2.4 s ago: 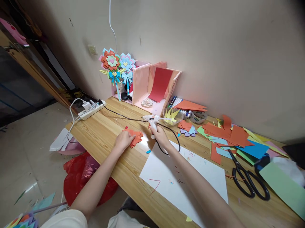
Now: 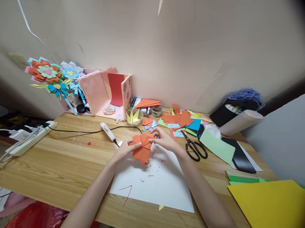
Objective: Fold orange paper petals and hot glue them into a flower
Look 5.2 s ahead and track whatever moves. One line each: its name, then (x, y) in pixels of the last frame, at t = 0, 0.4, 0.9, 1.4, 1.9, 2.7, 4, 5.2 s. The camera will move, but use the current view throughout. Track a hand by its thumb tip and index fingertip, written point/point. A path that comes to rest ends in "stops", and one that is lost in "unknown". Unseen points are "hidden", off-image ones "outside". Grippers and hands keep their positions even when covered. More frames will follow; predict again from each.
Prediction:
orange paper flower: (142, 146) (137, 142) (134, 141) (136, 139) (136, 139) (138, 140) (142, 142) (142, 143)
folded orange paper petal: (147, 121) (147, 121) (147, 122) (145, 136) (144, 137) (145, 138) (150, 138) (150, 139)
left hand: (140, 142)/(142, 143) (137, 141)/(137, 141) (134, 138)/(133, 138) (133, 138)/(134, 135) (134, 138)/(135, 136) (134, 140)/(134, 137) (140, 143)/(139, 140) (140, 144)/(141, 143)
right hand: (150, 140)/(152, 134) (151, 123)/(152, 120) (151, 121)/(151, 121) (149, 136)/(153, 136) (144, 138)/(147, 134) (148, 140)/(149, 139) (147, 138)/(149, 140) (146, 141)/(149, 143)

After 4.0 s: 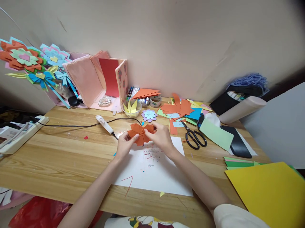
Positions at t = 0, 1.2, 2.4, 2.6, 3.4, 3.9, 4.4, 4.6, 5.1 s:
folded orange paper petal: (149, 129) (150, 131) (150, 133) (150, 133) (148, 134) (148, 134) (147, 133) (146, 132) (143, 134)

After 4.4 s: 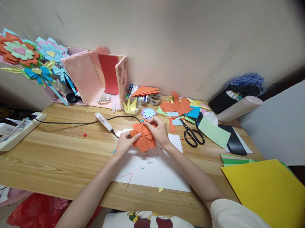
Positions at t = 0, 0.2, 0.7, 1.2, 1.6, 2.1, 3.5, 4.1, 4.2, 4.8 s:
orange paper flower: (143, 136) (143, 136) (138, 136) (137, 135) (137, 137) (135, 136) (134, 133) (136, 134) (137, 134) (141, 135)
folded orange paper petal: (147, 130) (146, 130) (143, 131) (138, 128) (140, 131) (140, 130) hidden hidden hidden hidden
left hand: (141, 135)/(141, 134) (141, 134)/(142, 133) (139, 133)/(139, 130) (136, 130)/(138, 128) (137, 132)/(139, 130) (137, 132)/(137, 131) (136, 131)/(134, 129) (129, 125)/(130, 125) (129, 126)/(130, 127) (135, 131)/(133, 134)
right hand: (145, 122)/(149, 126) (145, 123)/(148, 126) (145, 125)/(145, 125) (144, 136)/(143, 128) (145, 137)/(145, 135) (144, 137)/(145, 136) (140, 132)/(142, 125) (143, 129)/(142, 130) (143, 127)/(141, 129) (146, 123)/(145, 127)

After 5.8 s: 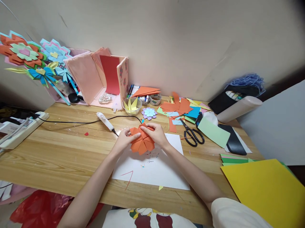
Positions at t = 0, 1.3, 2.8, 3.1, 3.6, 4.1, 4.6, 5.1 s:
orange paper flower: (142, 139) (140, 134) (140, 133) (143, 136) (139, 132) stops
left hand: (141, 134)/(138, 132) (132, 128)/(134, 132) (139, 133)/(137, 128) (142, 137)/(141, 134) (138, 131)/(137, 130) stops
right hand: (142, 127)/(142, 131) (144, 128)/(146, 131) (145, 134)/(144, 131) (146, 133)/(147, 129) (147, 130)/(152, 132) (145, 128)/(150, 131) (145, 129)/(150, 130) (144, 131)/(151, 132)

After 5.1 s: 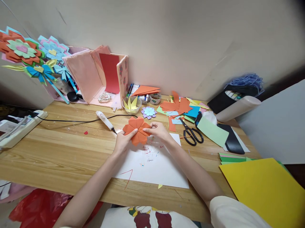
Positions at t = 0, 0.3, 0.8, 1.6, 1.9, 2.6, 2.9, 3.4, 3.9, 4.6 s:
white hot glue gun: (104, 120) (104, 120) (104, 120) (104, 120) (104, 120) (104, 120) (104, 120) (104, 120) (101, 120) (113, 116)
orange paper flower: (138, 130) (138, 131) (139, 132) (140, 134) (139, 133) (149, 127) (149, 122) (117, 143) (94, 146) (96, 146)
left hand: (137, 130)/(136, 128) (138, 131)/(135, 129) (138, 131)/(137, 129) (140, 133)/(138, 131) (139, 132)/(137, 132) (143, 131)/(153, 128) (130, 130)/(131, 122) (116, 142)/(117, 137) (96, 147)/(93, 140) (96, 145)/(97, 142)
right hand: (144, 130)/(150, 131) (143, 129)/(148, 129) (142, 128)/(147, 128) (142, 128)/(144, 125) (156, 114)/(156, 117) (153, 127)/(152, 128) (155, 123)/(155, 123) (134, 136)/(133, 137) (105, 128)/(110, 120) (112, 125)/(113, 123)

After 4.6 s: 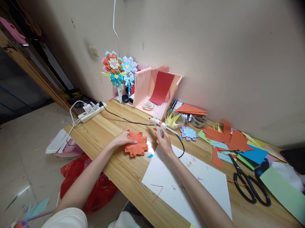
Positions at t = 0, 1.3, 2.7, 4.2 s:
white hot glue gun: (159, 124) (162, 133) (157, 137) (159, 136)
left hand: (138, 144)/(137, 141) (142, 140)/(141, 141) (139, 144)/(140, 145) (141, 144)/(144, 143)
right hand: (156, 132)/(154, 129) (160, 140)/(157, 139) (159, 144)/(162, 150) (161, 143)/(159, 149)

